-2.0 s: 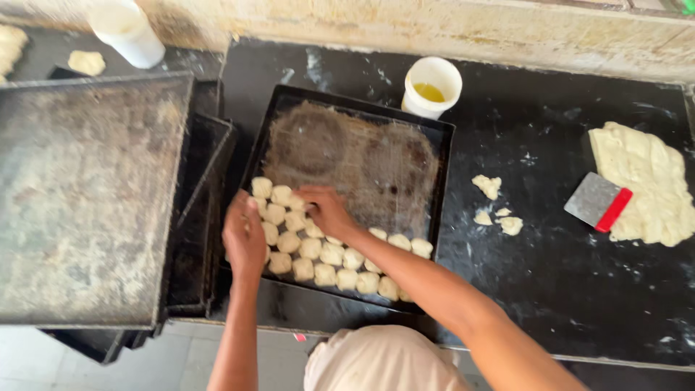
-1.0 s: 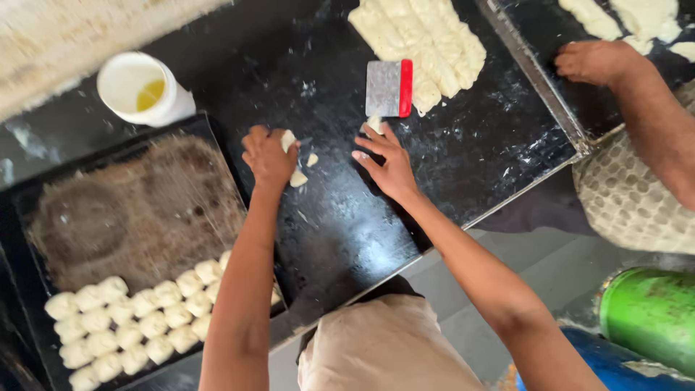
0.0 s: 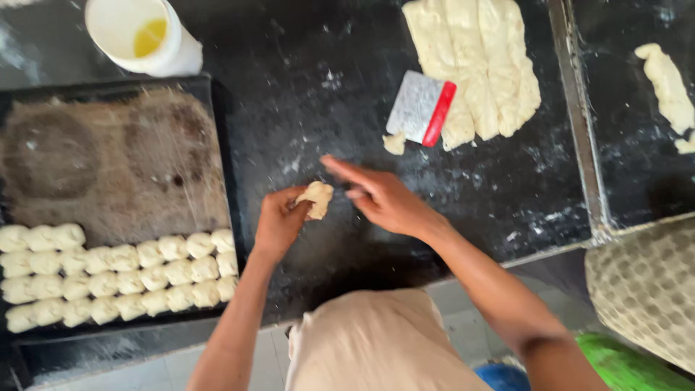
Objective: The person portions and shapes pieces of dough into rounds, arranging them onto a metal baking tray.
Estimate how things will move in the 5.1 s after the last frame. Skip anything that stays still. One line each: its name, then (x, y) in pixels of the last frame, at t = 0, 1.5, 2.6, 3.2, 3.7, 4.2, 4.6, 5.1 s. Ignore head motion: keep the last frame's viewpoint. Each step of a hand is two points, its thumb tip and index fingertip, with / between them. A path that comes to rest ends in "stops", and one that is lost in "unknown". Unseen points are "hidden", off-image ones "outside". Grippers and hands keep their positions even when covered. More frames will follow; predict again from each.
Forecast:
metal dough scraper with red handle: (421, 109) (421, 109) (421, 109) (421, 109) (421, 109) (421, 109) (421, 109) (523, 7)
small dough piece: (316, 199) (323, 168) (264, 181) (156, 236) (81, 195) (119, 204) stops
tiny dough scrap: hidden (296, 134) (296, 134) (296, 134) (296, 134) (314, 139) (328, 113) (328, 113)
left hand: (308, 201)/(314, 185) (311, 174)/(312, 154) (258, 192)/(266, 162) (137, 241)/(111, 190) outside (113, 199)/(94, 169) (164, 206)/(93, 174) (395, 91)/(402, 54)
right hand: (354, 187)/(335, 164) (332, 177)/(318, 157) (281, 211)/(266, 200) (162, 250)/(139, 212) (50, 163)/(68, 169) (312, 149)/(316, 123) (374, 149)/(358, 110) (511, 40)/(513, 14)

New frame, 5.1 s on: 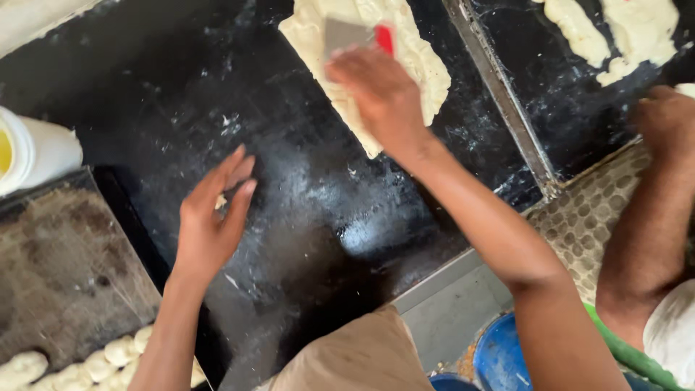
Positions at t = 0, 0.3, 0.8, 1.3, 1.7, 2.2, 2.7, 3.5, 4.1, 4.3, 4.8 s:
metal dough scraper with red handle: (358, 39) (388, 30) (388, 30) (388, 30) (388, 30) (388, 30) (388, 30) (387, 36) (263, 234) (284, 202) (347, 199)
long dough strip: hidden (336, 46) (323, 157) (324, 207) (346, 213) (298, 230) (322, 234) (332, 224) (351, 266) stops
small dough piece: hidden hidden hidden hidden hidden hidden hidden hidden (247, 262) (241, 261) (236, 248)
left hand: (249, 189)/(239, 153) (321, 20)/outside (282, 259)/(299, 230) (309, 236)/(296, 201) (303, 238)/(287, 225) (237, 264)/(213, 223) (219, 255)/(224, 240) (242, 260)/(223, 243) (234, 267)/(228, 242) (244, 278)/(252, 255) (231, 266)/(231, 246)
right hand: (350, 88)/(336, 69) (389, 107)/(405, 78) (398, 118)/(415, 84) (368, 180)/(346, 172) (406, 216)/(373, 188) (353, 219)/(323, 188) (247, 288)/(255, 224) (385, 21)/(397, 11) (256, 236)/(264, 212) (280, 219)/(295, 197) (340, 192)/(357, 172)

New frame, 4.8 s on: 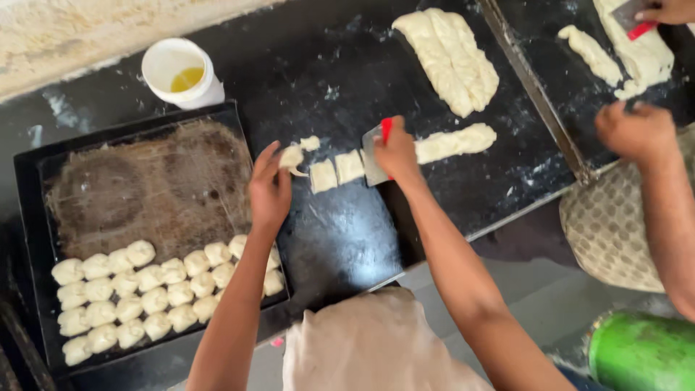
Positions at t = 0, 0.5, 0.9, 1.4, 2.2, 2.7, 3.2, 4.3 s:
metal dough scraper with red handle: (378, 152) (418, 106) (447, 129) (462, 66) (290, 57) stops
small dough piece: (291, 159) (309, 138) (328, 132) (331, 123) (240, 171) (146, 220) (140, 246) (69, 261)
left hand: (284, 172)/(287, 156) (305, 151)/(302, 134) (317, 143)/(310, 124) (329, 144)/(327, 119) (251, 177)/(229, 155) (153, 228)/(148, 202) (158, 241)/(160, 228) (121, 257)/(105, 224)
right hand: (376, 132)/(391, 117) (423, 98)/(435, 85) (446, 105)/(461, 91) (485, 28)/(524, 9) (273, 172)/(255, 150) (228, 147)/(223, 140) (193, 232)/(196, 175) (109, 276)/(86, 268)

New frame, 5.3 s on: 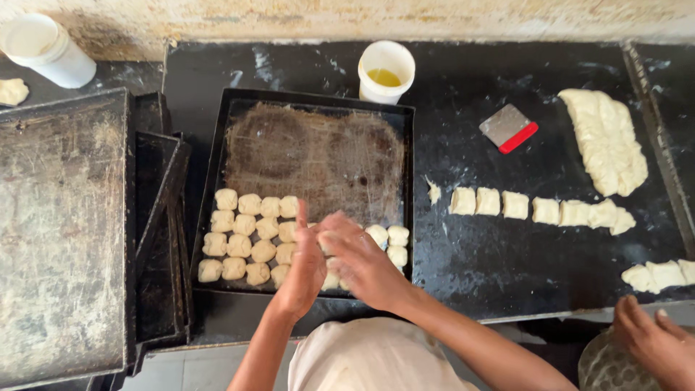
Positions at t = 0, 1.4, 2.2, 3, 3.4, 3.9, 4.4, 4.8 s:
small dough piece: (323, 239) (354, 209) stops
small dough piece: (463, 201) (431, 224) (399, 223) (391, 241) (339, 200) (312, 209) stops
small dough piece: (488, 202) (488, 202) (488, 202) (488, 202) (488, 202) (473, 212) (443, 203) (448, 216)
left hand: (304, 240)/(311, 205) (457, 225)/(465, 211) (432, 230)/(421, 216) (403, 245)/(406, 223) (331, 208)/(318, 179) (402, 226)/(407, 201) (465, 218)/(469, 193) (458, 221)/(461, 203)
right hand: (337, 259)/(326, 234) (485, 246)/(482, 227) (480, 246)/(476, 213) (410, 223)/(402, 195) (344, 193)/(339, 172) (502, 217)/(496, 201) (491, 208)/(492, 185) (483, 236)/(484, 215)

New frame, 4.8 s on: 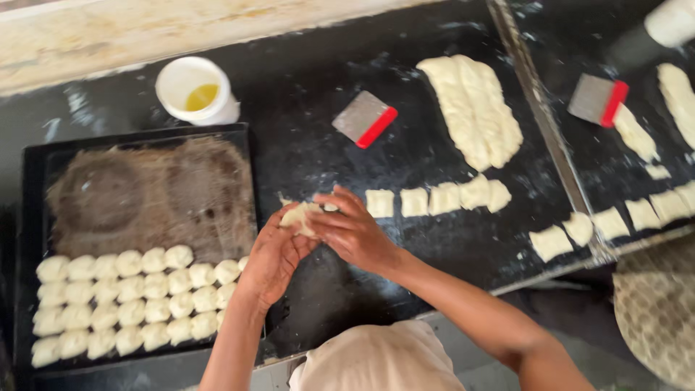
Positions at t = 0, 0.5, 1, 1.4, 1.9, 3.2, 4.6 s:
small dough piece: (301, 217) (269, 226) (211, 262) (159, 251) stops
small dough piece: (379, 203) (379, 203) (379, 203) (379, 203) (332, 202) (245, 250) (99, 302)
left hand: (294, 227)/(302, 204) (267, 242)/(254, 208) (212, 269)/(215, 232) (131, 223)/(135, 211) (253, 252)/(249, 220) (253, 255)/(238, 228) (107, 263)/(117, 220)
right hand: (315, 239)/(303, 222) (292, 256)/(277, 252) (205, 275)/(189, 230) (174, 216)/(161, 202) (341, 200)/(331, 191) (272, 251)/(263, 237) (170, 293)/(149, 260)

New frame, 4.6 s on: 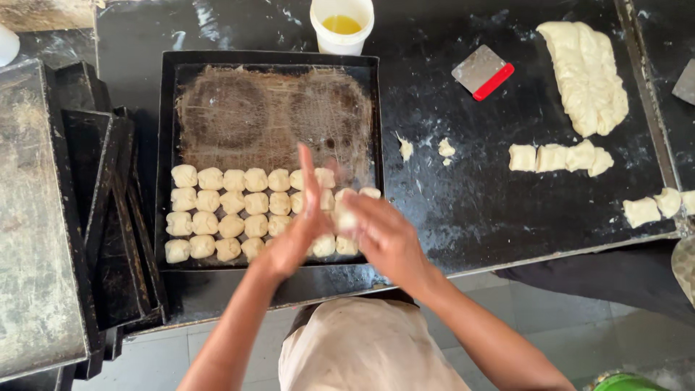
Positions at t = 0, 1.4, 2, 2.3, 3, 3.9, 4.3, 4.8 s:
small dough piece: (345, 217) hidden (398, 178) (398, 178) (398, 178) (398, 178) (398, 178) hidden
small dough piece: (522, 157) (368, 195) (416, 218) (384, 193) (395, 192) (380, 176) (380, 176) hidden
small dough piece: (551, 157) (551, 157) (551, 157) (551, 157) (551, 157) (551, 157) (460, 187) (377, 161)
tiny dough scrap: (405, 149) (392, 206) hidden hidden hidden hidden hidden hidden
left hand: (312, 188)/(304, 152) (375, 202)/(371, 186) (412, 227)/(419, 202) (383, 198)/(381, 186) (387, 195)/(398, 173) (349, 188)/(341, 153) (456, 192)/(466, 147) (383, 180)/(372, 157)
right hand: (356, 225)/(350, 191) (407, 206)/(397, 200) (437, 216)/(430, 203) (441, 253)/(452, 246) (406, 195)/(402, 173) (528, 203)/(532, 185) (464, 176)/(467, 163) (384, 166)/(368, 146)

